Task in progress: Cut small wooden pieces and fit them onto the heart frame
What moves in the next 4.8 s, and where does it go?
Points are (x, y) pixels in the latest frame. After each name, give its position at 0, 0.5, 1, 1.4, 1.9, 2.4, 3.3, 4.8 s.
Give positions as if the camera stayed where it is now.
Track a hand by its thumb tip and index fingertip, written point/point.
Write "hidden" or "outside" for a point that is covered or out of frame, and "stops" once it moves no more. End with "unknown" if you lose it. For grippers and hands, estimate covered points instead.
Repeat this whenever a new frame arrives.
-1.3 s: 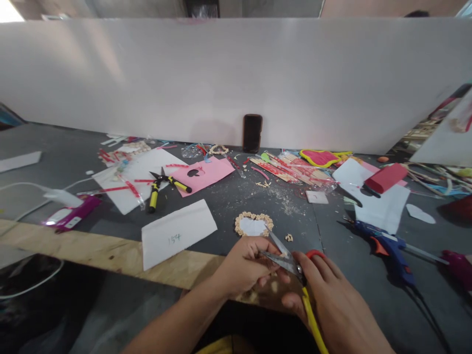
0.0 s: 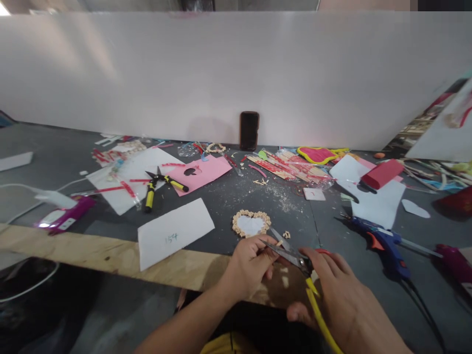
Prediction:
scissors with red and yellow handles: (309, 272) (306, 275) (304, 274) (307, 273) (305, 273) (306, 269) (317, 229) (317, 225)
left hand: (284, 245)/(283, 258) (287, 254)/(287, 268) (284, 250)/(287, 264) (287, 254)/(285, 259) (290, 249)/(285, 260) (289, 240)/(283, 250) (271, 194)/(273, 195) (285, 228)/(282, 231)
right hand: (294, 292)/(300, 253) (290, 297)/(296, 256) (296, 276)/(297, 266) (292, 286)/(297, 257) (296, 271)/(297, 264) (293, 266)/(298, 272) (316, 232)/(320, 216) (314, 228)/(317, 215)

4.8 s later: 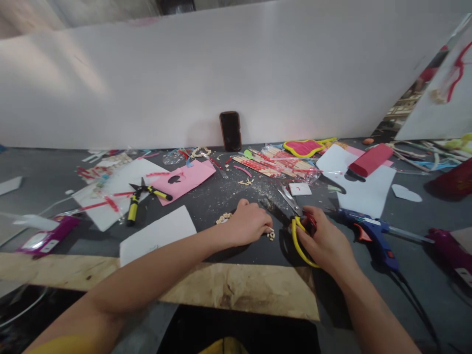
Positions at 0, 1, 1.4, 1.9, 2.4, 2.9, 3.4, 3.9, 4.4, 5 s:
scissors with red and yellow handles: (302, 220) (300, 221) (298, 220) (306, 213) (327, 247) (278, 276) (271, 282) (272, 284) (275, 282) (280, 287)
small wooden stick: hidden (207, 233) (203, 230) (204, 232) (219, 248) (226, 247) (239, 256) (238, 255) (240, 254) (252, 267)
left hand: (269, 227)/(267, 230) (203, 234)/(206, 234) (199, 234)/(202, 234) (199, 233)/(206, 230) (213, 251)/(221, 249) (226, 249)/(232, 252) (236, 257)/(241, 263) (238, 258)/(242, 268) (243, 255)/(247, 263) (253, 281)/(255, 287)
right hand: (298, 223)/(303, 210) (297, 225)/(302, 211) (296, 225)/(301, 210) (295, 218)/(306, 201) (314, 257)/(316, 229) (267, 305)/(271, 260) (256, 320)/(263, 262) (269, 297)/(262, 261) (272, 291)/(268, 263) (268, 298)/(272, 263)

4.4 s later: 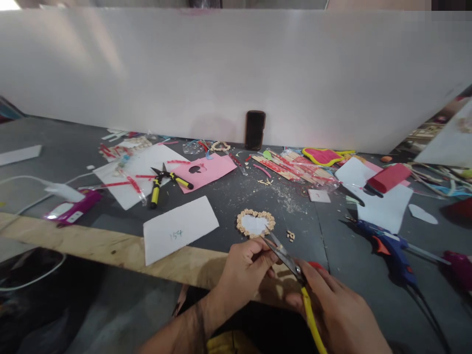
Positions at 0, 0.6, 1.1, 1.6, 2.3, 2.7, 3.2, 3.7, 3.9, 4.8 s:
scissors with red and yellow handles: (302, 281) (311, 286) (315, 284) (314, 286) (314, 283) (313, 284) (315, 276) (314, 277) (312, 281) (316, 272)
small wooden stick: (271, 250) (287, 264) (293, 257) (292, 266) (293, 261) (292, 262) (293, 253) hidden hidden (296, 247)
left hand: (276, 251)/(278, 260) (290, 276)/(291, 282) (296, 259)/(299, 269) (301, 279)/(295, 280) (300, 271)/(296, 278) (303, 269)/(295, 276) (299, 256)/(295, 266) (300, 264)/(296, 268) (303, 269)/(294, 269) (296, 251)/(296, 256)
right hand: (299, 289)/(295, 263) (298, 295)/(301, 263) (306, 288)/(305, 264) (301, 296)/(303, 266) (294, 301)/(303, 265) (308, 286)/(306, 277) (303, 277)/(309, 279) (298, 291)/(305, 262) (302, 285)/(302, 264) (307, 273)/(311, 276)

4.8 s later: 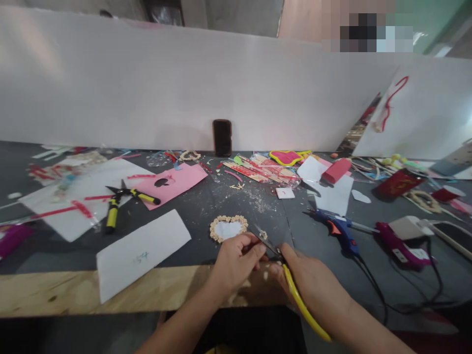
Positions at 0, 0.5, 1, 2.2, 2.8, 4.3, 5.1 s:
scissors with red and yellow handles: (282, 261) (278, 264) (276, 260) (289, 219) stops
small wooden stick: (264, 242) (261, 245) (259, 242) (249, 263) (259, 265) (235, 262) (235, 263)
left hand: (263, 245)/(265, 250) (262, 246)/(263, 259) (262, 242)/(261, 252) (256, 265)/(250, 284) (259, 267)/(259, 280) (232, 263)/(234, 269) (230, 264)/(234, 272)
right hand: (276, 264)/(280, 266) (272, 268)/(278, 267) (267, 262)/(275, 267) (288, 227)/(290, 209) (267, 260)/(260, 248) (278, 240)/(273, 238) (271, 231)/(263, 228)

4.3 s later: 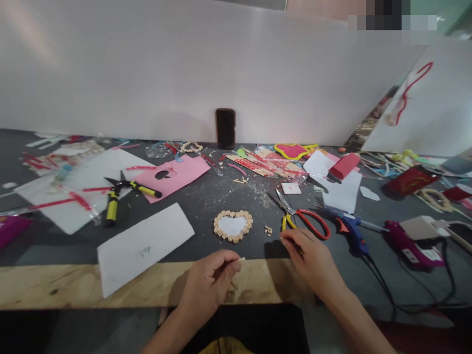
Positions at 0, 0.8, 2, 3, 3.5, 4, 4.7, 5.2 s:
small wooden stick: (241, 260) (241, 261) (240, 269) (248, 264) (249, 266) (237, 262) (247, 258) (252, 260)
right hand: (286, 238)/(281, 236) (279, 228)/(270, 225) (280, 260)/(278, 263) (255, 264)/(250, 266) (259, 267)/(253, 265) (292, 258)/(292, 287) (259, 264)/(258, 250) (276, 249)/(272, 235)

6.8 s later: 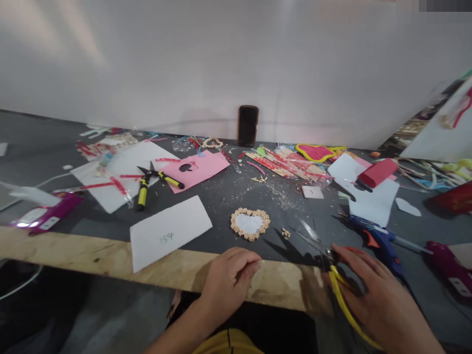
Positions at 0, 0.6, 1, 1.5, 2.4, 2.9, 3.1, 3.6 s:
scissors with red and yellow handles: (332, 264) (327, 271) (327, 273) (326, 275) (326, 277) (313, 278) (307, 278) (328, 277)
right hand: (335, 272)/(332, 247) (337, 283)/(326, 259) (338, 285)/(326, 260) (338, 291)/(325, 263) (334, 292)/(323, 265) unknown

